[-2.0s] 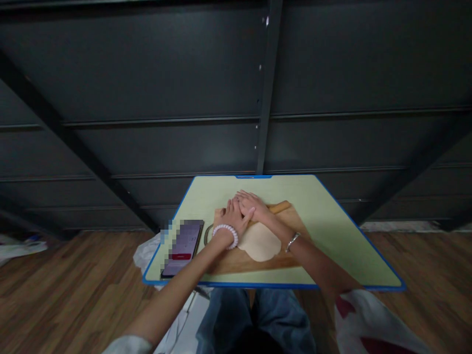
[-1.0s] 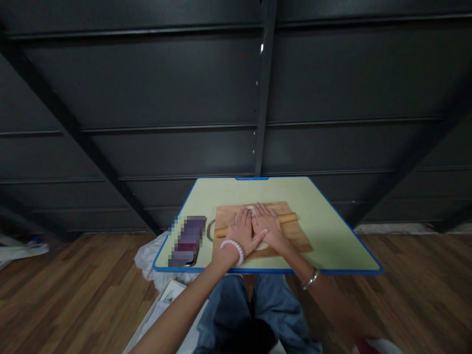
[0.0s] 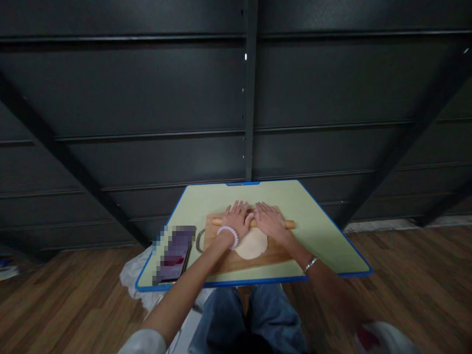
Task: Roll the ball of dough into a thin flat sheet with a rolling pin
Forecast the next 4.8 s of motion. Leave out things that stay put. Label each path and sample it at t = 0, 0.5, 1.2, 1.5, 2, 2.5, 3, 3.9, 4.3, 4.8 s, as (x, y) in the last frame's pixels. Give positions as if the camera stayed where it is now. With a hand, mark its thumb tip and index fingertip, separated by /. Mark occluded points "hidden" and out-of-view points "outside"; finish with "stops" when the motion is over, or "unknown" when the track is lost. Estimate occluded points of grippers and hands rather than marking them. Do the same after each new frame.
wooden rolling pin: (253, 223) (253, 215) (253, 225) (249, 234) (248, 239) (262, 229) (277, 220) stops
flat round sheet of dough: (249, 238) (249, 238) (249, 238) (249, 238) (249, 238) (247, 236) (248, 236) (252, 232) (249, 232) (251, 228)
left hand: (251, 215)/(246, 205) (250, 198)/(246, 199) (244, 217)/(246, 213) (238, 231)/(244, 223) (233, 260)/(240, 242) (246, 258)/(250, 234) (246, 255)/(251, 228) (247, 244)/(257, 231) (246, 247)/(257, 234) (248, 228)/(254, 223)
right hand: (256, 212)/(256, 206) (257, 198)/(256, 199) (248, 221)/(252, 211) (248, 236)/(248, 225) (250, 244)/(248, 236) unknown

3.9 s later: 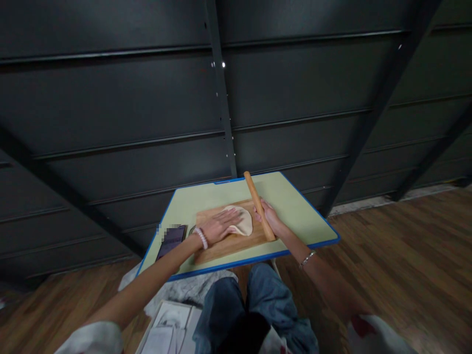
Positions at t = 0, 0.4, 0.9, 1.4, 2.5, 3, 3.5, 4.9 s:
wooden rolling pin: (259, 206) (258, 207) (261, 207) (260, 207) (274, 205) (292, 219) (270, 219) (246, 213)
flat round sheet of dough: (237, 220) (236, 221) (238, 217) (237, 216) (243, 210) (247, 217) (250, 222) (250, 222)
left hand: (234, 232)/(243, 220) (235, 236)/(244, 223) (235, 218)/(241, 214) (233, 222)/(239, 221) (246, 195)/(246, 194) unknown
right hand: (260, 198)/(259, 206) (259, 199)/(258, 206) (261, 199)/(259, 207) (261, 199)/(259, 207) (276, 196)/(271, 207) (292, 207)/(284, 213) (269, 224)/(263, 209) (237, 201)/(236, 197)

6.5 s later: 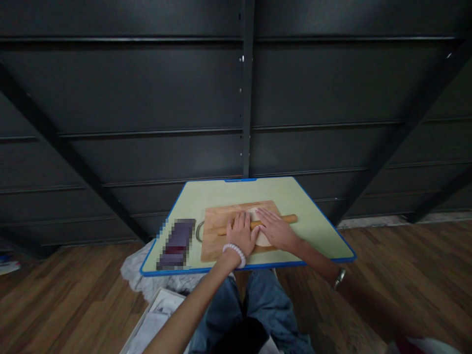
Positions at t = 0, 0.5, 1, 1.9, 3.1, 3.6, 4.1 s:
wooden rolling pin: (257, 224) (257, 212) (255, 207) (256, 228) (242, 208) (249, 213) (254, 226)
left hand: (258, 227)/(249, 213) (250, 200)/(243, 195) (249, 193)/(246, 191) (256, 245)/(252, 227) (235, 198)/(227, 195) (243, 210)/(235, 202) (248, 232)/(247, 216)
right hand: (260, 227)/(255, 213) (255, 202)/(254, 198) (258, 194)/(257, 195) (267, 235)/(255, 225) (237, 192)/(237, 189) (250, 204)/(251, 199) (266, 237)/(265, 226)

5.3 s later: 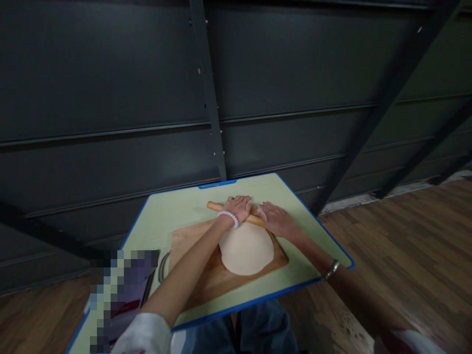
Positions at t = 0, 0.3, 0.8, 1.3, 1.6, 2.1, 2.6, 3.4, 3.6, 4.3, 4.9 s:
wooden rolling pin: (247, 217) (247, 220) (241, 240) (244, 226) (245, 221) (249, 214) (248, 218) (249, 230) (251, 227) (252, 220) (243, 234)
left hand: (252, 201)/(251, 200) (248, 209)/(247, 203) (241, 249)/(239, 228) (252, 229)/(249, 215) (254, 218)/(248, 208) (254, 203)/(250, 203) (252, 210)/(251, 207) (250, 231)/(251, 216) (256, 225)/(256, 211) (257, 220)/(260, 217) (229, 248)/(240, 231)
right hand: (259, 212)/(259, 208) (261, 218)/(260, 211) (257, 262)/(253, 238) (258, 231)/(259, 219) (257, 219)/(256, 209) (260, 205)/(258, 204) (261, 218)/(264, 215) (243, 261)/(254, 232) (250, 253)/(259, 227) (262, 231)/(261, 228) (255, 243)/(254, 230)

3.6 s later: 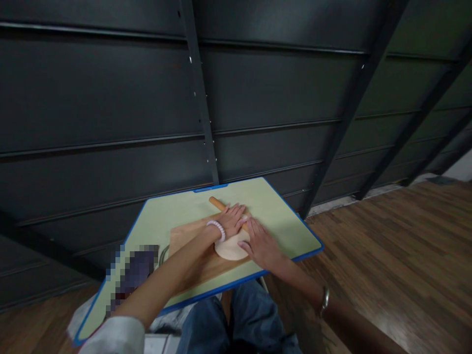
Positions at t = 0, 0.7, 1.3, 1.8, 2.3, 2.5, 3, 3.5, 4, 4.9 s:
wooden rolling pin: (240, 222) (241, 217) (233, 227) (232, 244) (224, 248) (221, 246) (215, 235) (224, 249) (232, 258) (234, 225)
left hand: (244, 220)/(244, 209) (245, 216)/(248, 214) (221, 239)/(230, 225) (215, 252)/(217, 240) (226, 262)/(216, 245) (220, 254)/(208, 239) (202, 233)/(195, 223) (221, 262)/(212, 244) (231, 286)/(227, 258) (236, 215)/(234, 209)
right hand: (239, 243)/(247, 221) (249, 225)/(249, 224) (243, 234)/(242, 224) (248, 244)/(242, 236) (220, 237)/(214, 228) (215, 231)/(207, 225) (201, 218)/(202, 213) (221, 238)/(216, 233) (244, 267)/(233, 250) (234, 214)/(231, 209)

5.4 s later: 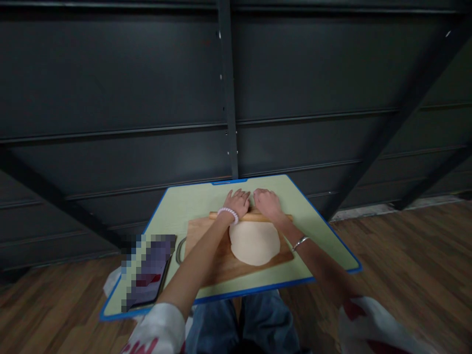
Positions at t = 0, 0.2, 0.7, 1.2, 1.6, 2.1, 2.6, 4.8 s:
wooden rolling pin: (251, 217) (252, 222) (252, 245) (251, 256) (249, 238) (245, 222) (240, 219) (247, 218)
left hand: (248, 199)/(250, 194) (248, 209)/(247, 200) (248, 252)/(250, 234) (251, 277)/(252, 251) (256, 237)/(249, 219) (252, 213)/(247, 205) unknown
right hand: (257, 193)/(258, 196) (253, 208)/(252, 205) (251, 253)/(252, 234) (258, 281)/(255, 254) (258, 237)/(254, 220) (249, 202)/(249, 194) (241, 187)/(240, 189) (257, 209)/(253, 208)

